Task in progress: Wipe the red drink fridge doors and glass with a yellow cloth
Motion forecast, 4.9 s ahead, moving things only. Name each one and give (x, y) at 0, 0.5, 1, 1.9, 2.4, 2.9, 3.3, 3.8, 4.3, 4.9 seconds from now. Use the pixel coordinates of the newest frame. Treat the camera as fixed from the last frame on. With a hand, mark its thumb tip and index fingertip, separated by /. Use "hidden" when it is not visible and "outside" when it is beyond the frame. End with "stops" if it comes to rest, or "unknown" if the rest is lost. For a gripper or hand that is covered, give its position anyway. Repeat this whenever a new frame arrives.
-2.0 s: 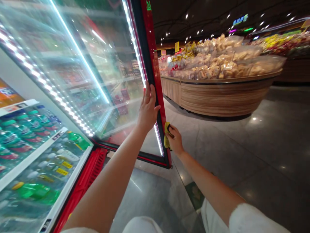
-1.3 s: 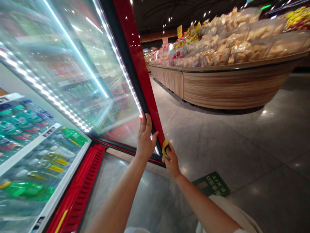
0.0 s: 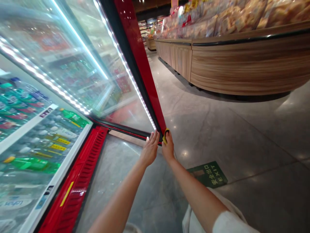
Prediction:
yellow cleaning cloth: (166, 136) (165, 134) (165, 123) (149, 121) (151, 118) (152, 117) (151, 113) (149, 110) (156, 107) (154, 103)
red-framed glass fridge door: (85, 65) (84, 55) (82, 54) (112, 63) (105, 67) (107, 67) (115, 69) (120, 66) stops
left hand: (154, 145)/(160, 132) (152, 147)/(160, 132) (154, 138)/(162, 126) (129, 129)/(138, 123) (121, 116)/(128, 110) (124, 111)/(131, 104) (129, 106)/(134, 100) (131, 103)/(134, 96) (133, 103)/(135, 97) (131, 103)/(134, 98)
right hand: (163, 143)/(165, 132) (164, 142)/(163, 131) (165, 129)/(162, 122) (149, 121)/(150, 118) unknown

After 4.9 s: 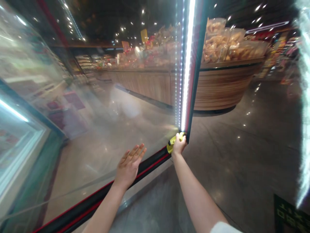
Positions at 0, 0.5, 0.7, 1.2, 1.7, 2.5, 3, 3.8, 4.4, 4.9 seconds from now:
yellow cleaning cloth: (174, 142) (170, 142) (168, 142) (157, 148) (157, 152) (134, 166) (130, 167) (111, 171) (86, 194) (65, 212)
red-framed glass fridge door: (102, 94) (107, 94) (110, 96) (100, 103) (91, 112) (84, 117) (80, 119) (66, 105) (47, 116) (41, 127)
left hand: (134, 161)/(145, 148) (136, 161)/(147, 147) (137, 159)/(147, 147) (131, 166)/(141, 154) (121, 178)/(131, 165) (103, 195)/(114, 180) (100, 197)/(113, 180) outside/(82, 202) outside/(48, 231) outside

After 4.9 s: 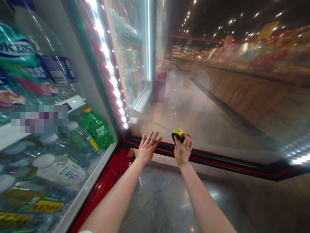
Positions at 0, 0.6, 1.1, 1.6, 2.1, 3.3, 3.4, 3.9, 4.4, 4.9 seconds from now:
yellow cleaning cloth: (179, 136) (170, 138) (160, 139) (149, 138) (141, 140) (136, 122) (142, 128) (160, 133) (178, 136) (191, 138)
red-framed glass fridge door: (201, 81) (197, 81) (194, 83) (186, 85) (180, 89) (181, 84) (181, 83) (191, 77) (201, 76) (208, 72)
left hand: (151, 147)/(162, 138) (145, 149)/(155, 138) (138, 151)/(146, 137) (130, 150)/(133, 136) (124, 151)/(127, 137) (123, 148)/(122, 133) (125, 147)/(124, 132) (144, 141)/(141, 125) (158, 140)/(158, 125) (167, 139)/(169, 126)
right hand: (180, 143)/(175, 137) (169, 144)/(165, 140) (157, 142)/(154, 140) (145, 143)/(143, 142) (136, 146)/(136, 146) (133, 130)/(132, 128) (137, 132)/(135, 129) (155, 136)/(154, 133) (171, 140)/(170, 137) (184, 144)/(181, 142)

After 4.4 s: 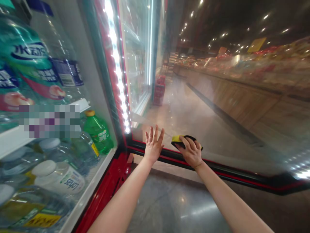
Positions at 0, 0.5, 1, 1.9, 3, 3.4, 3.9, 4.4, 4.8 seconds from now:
yellow cleaning cloth: (183, 141) (195, 144) (209, 141) (244, 143) (251, 147) (266, 147) (290, 153) (300, 159) outside
red-framed glass fridge door: (206, 84) (211, 81) (216, 75) (234, 77) (237, 83) (241, 84) (254, 81) (271, 82) (281, 82)
left hand: (161, 145)/(162, 129) (171, 144)/(175, 131) (183, 141)/(193, 131) (215, 147)/(228, 137) (227, 150)/(243, 141) (234, 151)/(255, 147) (240, 152)/(264, 151) (253, 154)/(281, 154) (258, 153)/(286, 151)
right hand: (176, 145)/(174, 142) (188, 149)/(185, 147) (201, 148)/(198, 145) (235, 148)/(230, 143) (245, 155)/(238, 149) (262, 156)/(253, 146) (285, 163)/(277, 151) (295, 167)/(290, 154) (306, 157)/outside

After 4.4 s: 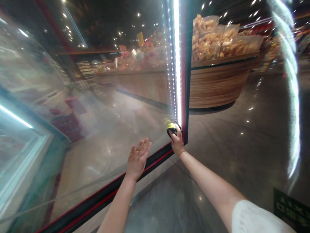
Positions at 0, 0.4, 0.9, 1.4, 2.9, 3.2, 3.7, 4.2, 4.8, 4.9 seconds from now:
yellow cleaning cloth: (172, 129) (169, 117) (163, 118) (158, 126) (127, 147) (130, 152) (118, 161) (103, 167) (88, 163) (83, 167)
red-framed glass fridge door: (97, 94) (103, 91) (98, 88) (88, 92) (46, 108) (47, 111) (31, 116) (20, 117) (5, 118) (3, 118)
left hand: (143, 155)/(151, 144) (145, 151)/(151, 140) (142, 150)/(147, 138) (135, 156)/(138, 143) (98, 181)/(92, 169) (89, 188)/(81, 178) (75, 200)/(62, 191) (64, 209)/(49, 200) (59, 205)/(52, 191) (57, 207)/(51, 192)
right hand: (174, 136)/(167, 130) (170, 128)/(164, 119) (165, 129)/(158, 121) (160, 135)/(153, 129) (124, 155)/(114, 154) (122, 160)/(117, 161) (108, 171)/(103, 171) (90, 178)/(90, 179) (83, 175)/(71, 171) (80, 179)/(66, 175)

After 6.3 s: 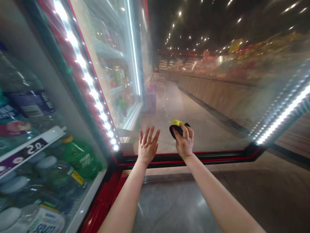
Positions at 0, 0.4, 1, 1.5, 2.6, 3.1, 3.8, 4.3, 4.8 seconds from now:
yellow cleaning cloth: (178, 129) (173, 128) (155, 130) (144, 134) (130, 143) (127, 146) (120, 124) (129, 117) (144, 112)
red-framed glass fridge door: (182, 81) (190, 76) (184, 82) (175, 88) (164, 89) (163, 91) (166, 85) (174, 78) (185, 61)
left hand: (157, 143)/(160, 131) (147, 144)/(151, 132) (140, 146)/(142, 134) (131, 147)/(129, 135) (110, 153)/(110, 141) (107, 155)/(104, 142) (108, 147)/(99, 133) (118, 141)/(108, 128) (128, 130)/(121, 116)
right hand: (179, 135)/(172, 129) (175, 133)/(168, 131) (157, 136)/(151, 132) (146, 137)/(139, 130) (124, 153)/(116, 150) (117, 154)/(114, 152) (112, 134)/(104, 131) (127, 128)/(114, 123) (144, 121)/(132, 115)

